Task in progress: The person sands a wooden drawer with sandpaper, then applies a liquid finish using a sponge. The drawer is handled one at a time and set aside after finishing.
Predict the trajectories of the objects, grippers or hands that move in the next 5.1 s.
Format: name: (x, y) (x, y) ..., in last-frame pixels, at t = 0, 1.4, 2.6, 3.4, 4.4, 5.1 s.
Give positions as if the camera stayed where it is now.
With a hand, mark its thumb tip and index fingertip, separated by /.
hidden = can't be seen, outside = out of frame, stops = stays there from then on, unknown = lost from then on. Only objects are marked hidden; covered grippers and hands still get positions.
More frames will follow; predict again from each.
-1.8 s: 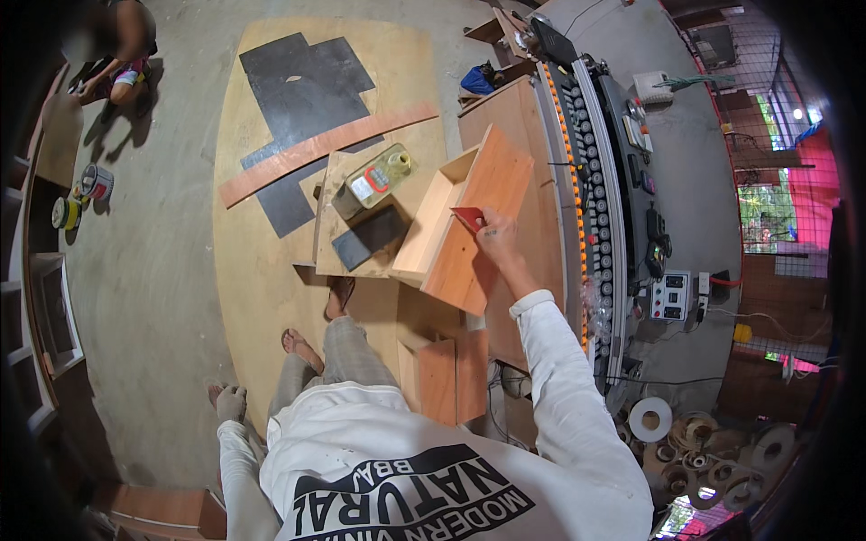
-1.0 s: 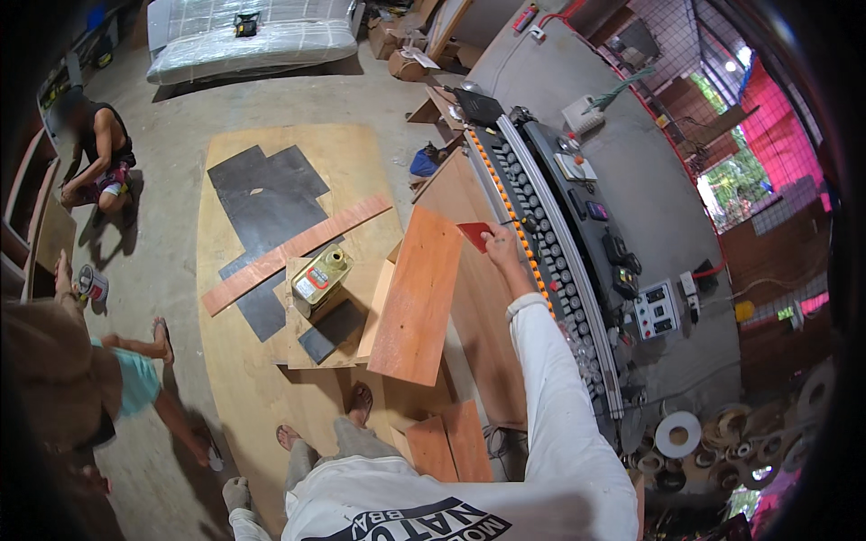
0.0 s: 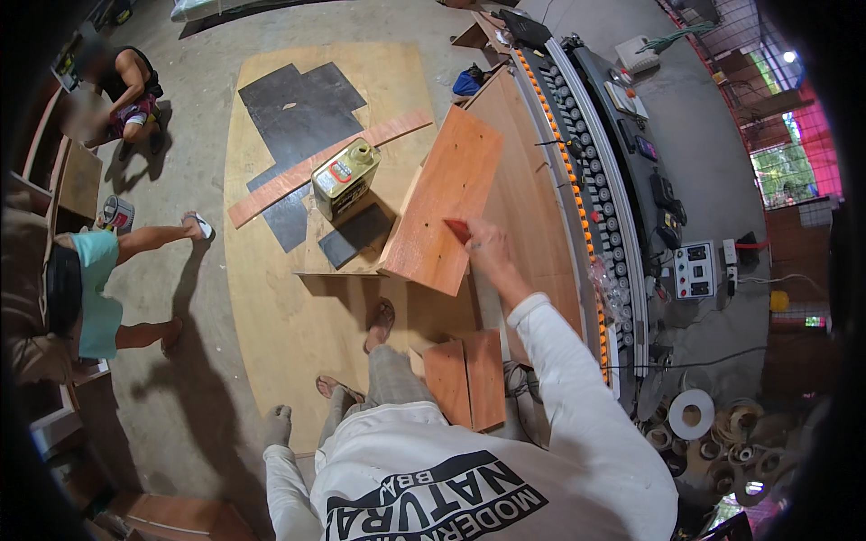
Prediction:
red plastic spreader: (457, 229) (489, 118) (443, 338) (340, 179) stops
wooden drawer with reddish front: (444, 200) (444, 200) (444, 200) (444, 200) (442, 200) (434, 253)
left hand: (287, 410)/(284, 411) (292, 438)/(297, 441) (251, 418)/(251, 424) (257, 345)/(255, 352) (469, 109)/(454, 121) (499, 124)/(466, 150)
right hand: (474, 234)/(468, 230) (495, 120)/(495, 116) (447, 328)/(445, 311) (323, 197)/(324, 197) (423, 331)/(418, 309) (426, 386)/(414, 357)

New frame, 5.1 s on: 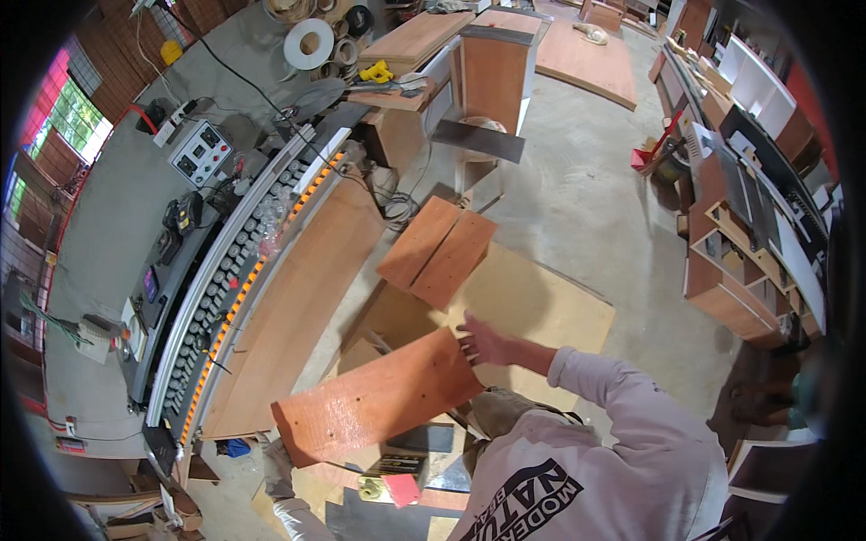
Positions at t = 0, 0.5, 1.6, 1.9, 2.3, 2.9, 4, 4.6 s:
wooden drawer with reddish front: (379, 398) (495, 311) (495, 278) (492, 279) (488, 282) (488, 282) hidden hidden
left hand: (255, 433)/(292, 431) (373, 363)/(407, 369) (455, 326)/(463, 337) (454, 330)/(461, 341) (506, 365)/(508, 376) (522, 344)/(506, 351) (673, 284)/(666, 283) (750, 322)/(745, 325)
right hand: (467, 311)/(455, 331) (570, 219)/(557, 238) (508, 224)/(514, 230) (504, 229)/(513, 230) (565, 298)/(571, 303) (633, 372)/(634, 378) (688, 381)/(684, 386) (721, 395)/(717, 395)

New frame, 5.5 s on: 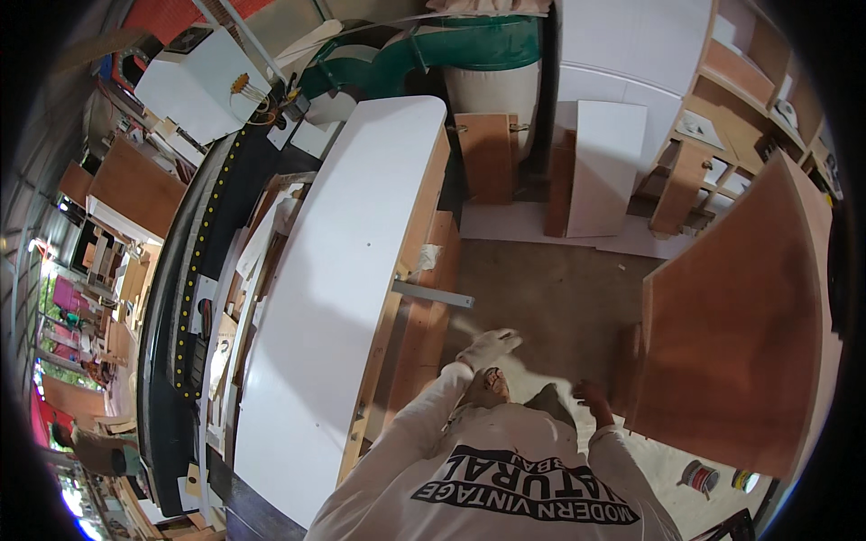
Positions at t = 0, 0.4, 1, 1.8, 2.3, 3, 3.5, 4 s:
light wooden desk drawer: (426, 200) (426, 200) (426, 200) (441, 196) (441, 202) (439, 216) (468, 223) (463, 217)
left hand: (510, 343)/(510, 337) (446, 335)/(443, 341) (412, 257)/(393, 280) (413, 268)/(407, 285) (404, 295)/(402, 284) (416, 301)/(417, 288) (496, 285)/(488, 288) (478, 301)/(470, 302)
right hand: (577, 384)/(576, 382) (592, 320)/(591, 325) (480, 150)/(478, 160) (439, 136)/(434, 146) (445, 149)/(440, 156) (451, 156)/(443, 164) (511, 180)/(501, 179) (489, 146)/(486, 155)

